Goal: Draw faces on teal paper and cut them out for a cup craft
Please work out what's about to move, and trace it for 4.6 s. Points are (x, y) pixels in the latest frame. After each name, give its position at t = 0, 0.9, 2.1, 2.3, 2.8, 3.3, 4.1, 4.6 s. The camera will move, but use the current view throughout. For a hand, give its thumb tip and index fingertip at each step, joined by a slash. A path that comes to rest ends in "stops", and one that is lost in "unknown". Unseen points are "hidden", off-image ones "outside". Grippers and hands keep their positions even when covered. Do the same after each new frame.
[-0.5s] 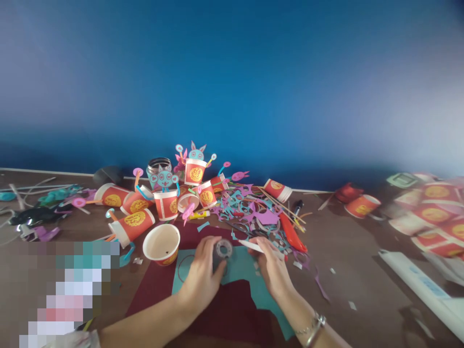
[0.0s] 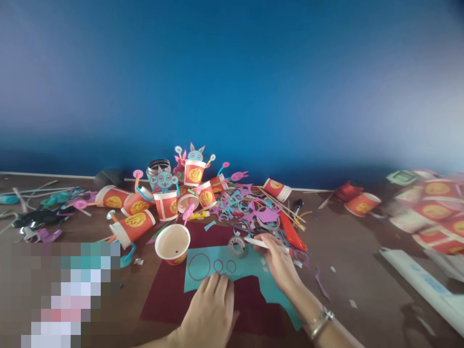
white marker with red end: (257, 243) (226, 252) stops
teal paper sheet: (248, 267) (257, 260) stops
left hand: (233, 306)/(234, 283) (223, 308)/(233, 287) (224, 298)/(232, 288) (225, 294)/(231, 287) (223, 294)/(229, 281) unknown
right hand: (265, 236)/(260, 239) (213, 246)/(217, 254) (211, 249)/(218, 255) (212, 248)/(219, 255) (211, 244)/(218, 252) (212, 243)/(216, 249) (212, 246)/(219, 253) (211, 247)/(218, 254)

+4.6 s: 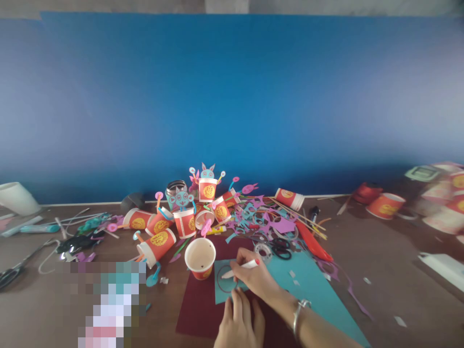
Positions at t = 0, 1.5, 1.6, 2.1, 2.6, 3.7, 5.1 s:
white marker with red end: (243, 268) (246, 266) (246, 266) (243, 268) (251, 264) stops
left hand: (256, 321)/(254, 299) (252, 318)/(254, 299) (253, 319)/(254, 299) (271, 344)/(253, 299) (265, 333)/(254, 300) (268, 337)/(254, 300) (272, 344)/(254, 300)
right hand: (231, 263)/(238, 271) (238, 265)/(242, 269) (238, 266)/(241, 269) (232, 264)/(238, 270) (242, 257)/(248, 265) (238, 258)/(246, 266) (243, 263)/(248, 267)

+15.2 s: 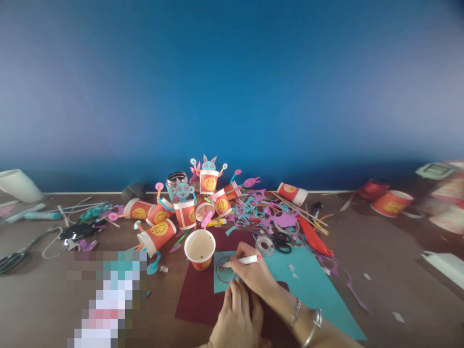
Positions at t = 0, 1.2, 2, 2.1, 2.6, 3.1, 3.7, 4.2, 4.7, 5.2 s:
white marker with red end: (244, 261) (243, 262) (250, 260) (251, 264) (244, 260) (243, 262) (242, 264) (242, 265) (244, 266) (252, 254)
left hand: (269, 342)/(253, 290) (268, 341)/(253, 290) (268, 342)/(254, 292) (268, 340)/(254, 292) (261, 318)/(254, 294) (267, 328)/(254, 295) (265, 327)/(255, 296) (266, 326)/(255, 296) (270, 340)/(255, 294) (269, 336)/(254, 292)
right hand: (231, 259)/(240, 264) (231, 260)/(240, 265) (237, 257)/(244, 264) (237, 260)/(244, 265) (232, 256)/(240, 262) (230, 258)/(240, 264) (229, 262)/(239, 267) (231, 263)/(239, 268) (232, 264)/(240, 268) (240, 246)/(247, 257)

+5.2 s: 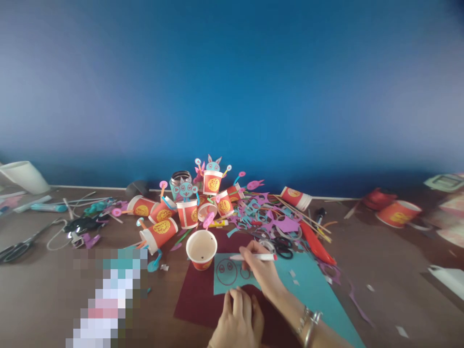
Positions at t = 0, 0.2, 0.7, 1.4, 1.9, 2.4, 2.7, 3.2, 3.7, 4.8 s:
white marker with red end: (253, 257) (252, 268) (250, 269) (250, 269) (250, 269) (250, 269) (249, 269) (250, 268) stops
right hand: (241, 248)/(248, 260) (238, 262)/(247, 269) stops

